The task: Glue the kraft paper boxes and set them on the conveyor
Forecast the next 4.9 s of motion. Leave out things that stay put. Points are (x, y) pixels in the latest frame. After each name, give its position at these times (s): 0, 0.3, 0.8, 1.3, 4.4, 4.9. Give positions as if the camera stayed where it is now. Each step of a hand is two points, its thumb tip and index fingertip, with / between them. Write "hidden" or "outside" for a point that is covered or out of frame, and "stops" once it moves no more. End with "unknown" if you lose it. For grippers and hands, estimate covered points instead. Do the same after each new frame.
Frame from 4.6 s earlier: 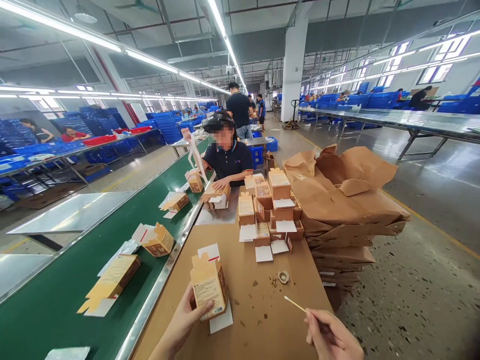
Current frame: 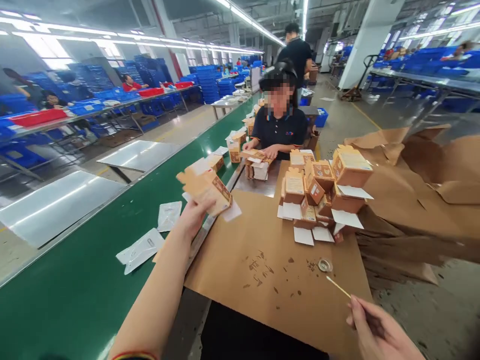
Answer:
wooden cotton swab: (339, 288) (334, 270) (333, 269) (276, 275) (336, 276) (334, 269)
kraft paper box: (210, 192) (258, 244) (262, 244) (262, 245) (153, 273) (153, 273)
kraft paper box: hidden hidden hidden hidden (197, 209) (257, 239)
left hand: (220, 198)/(213, 192) (263, 254)/(253, 239) (268, 256)/(256, 238) (269, 257)/(256, 239) (211, 216)/(205, 206) (264, 244)/(251, 234)
right hand: (352, 295)/(348, 297) (342, 272)/(335, 277) (343, 278)/(336, 282) (280, 277)/(273, 283) (346, 289)/(343, 292) (342, 273)/(337, 278)

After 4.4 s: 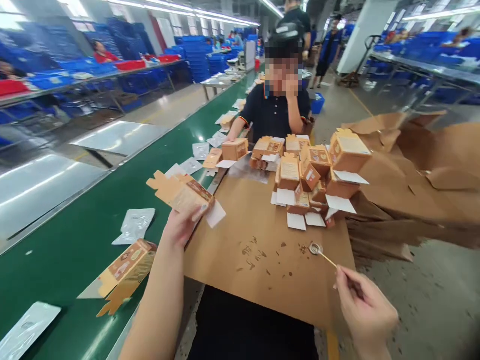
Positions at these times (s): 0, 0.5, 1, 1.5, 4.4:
wooden cotton swab: (327, 259) (325, 253) (271, 263) (270, 263) hidden
kraft paper box: (186, 195) (251, 225) (250, 228) (251, 230) (225, 227)
left hand: (202, 202)/(195, 193) (258, 230)/(245, 221) (258, 237)/(243, 223) (260, 241)/(242, 226) (229, 229)/(227, 222)
right hand: (336, 271)/(332, 273) (333, 256)/(327, 261) (277, 266)/(270, 272) (276, 265)/(269, 270) unknown

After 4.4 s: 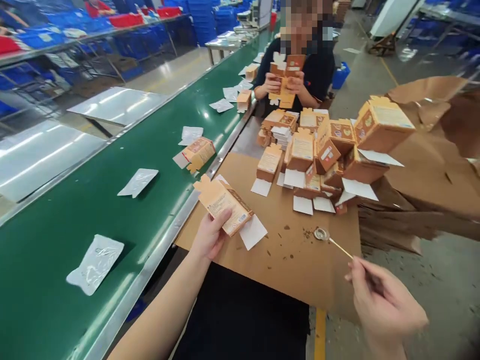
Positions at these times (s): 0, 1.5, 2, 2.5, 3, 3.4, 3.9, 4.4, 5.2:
wooden cotton swab: hidden (273, 245) (292, 262) (290, 263) (280, 263) (300, 267) (316, 269) (335, 272) (330, 239)
kraft paper box: (224, 205) (253, 209) (268, 223) (204, 207) (161, 200) (131, 212) (146, 185) stops
kraft paper box: hidden hidden hidden hidden (241, 157) (241, 157) (241, 157) (235, 158) (256, 218)
left hand: (229, 208)/(227, 200) (262, 229)/(246, 209) (259, 237)/(247, 218) (206, 216)/(187, 202) (184, 208)/(159, 199) (166, 210)/(136, 204) (161, 200)/(146, 195) (236, 161)/(230, 160) (262, 228)/(253, 213)

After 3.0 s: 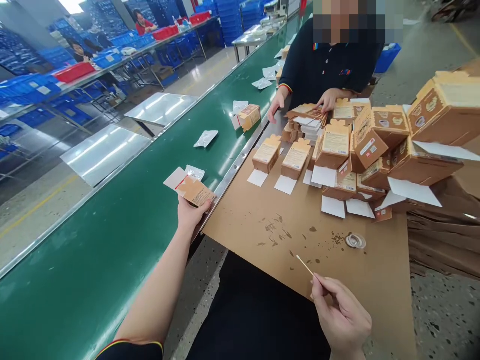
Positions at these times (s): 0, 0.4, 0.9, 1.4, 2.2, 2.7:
wooden cotton swab: (305, 266) (328, 274) (349, 280) (374, 286) (368, 248) (292, 252)
kraft paper box: (193, 191) (170, 199) (183, 175) stops
kraft paper box: (267, 153) (267, 153) (267, 153) (260, 154) (280, 217) (282, 213)
left hand: (211, 201)/(190, 191) (196, 202)/(172, 194) (192, 192)/(180, 187) (261, 157)/(255, 156) (286, 227)/(276, 211) (290, 224)/(278, 209)
right hand: (317, 277)/(312, 282) (338, 287)/(335, 292) unknown

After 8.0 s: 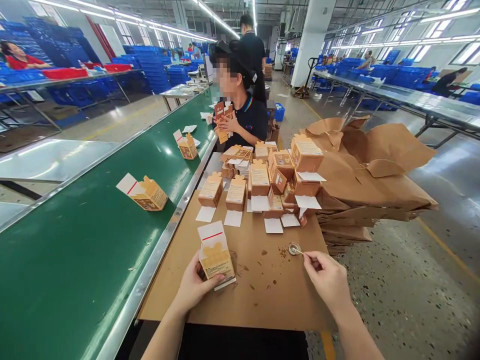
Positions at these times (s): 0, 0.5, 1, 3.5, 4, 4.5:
wooden cotton swab: (299, 252) (268, 270) (237, 285) hidden hidden hidden
kraft paper box: (217, 261) (206, 253) (195, 255) (90, 257) stops
left hand: (223, 272)/(215, 253) (223, 263)/(216, 250) (225, 266)/(216, 249) (211, 187)/(208, 189) (212, 194)/(204, 189) unknown
right hand: (304, 253)/(303, 261) (278, 273)/(275, 279) (242, 285)/(238, 296) unknown

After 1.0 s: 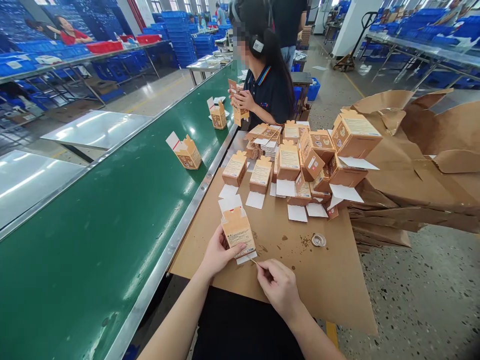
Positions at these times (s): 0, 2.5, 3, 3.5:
kraft paper box: (239, 232) (131, 215) stops
left hand: (245, 243)/(236, 227) (235, 166)/(232, 167) (235, 173)/(227, 167) unknown

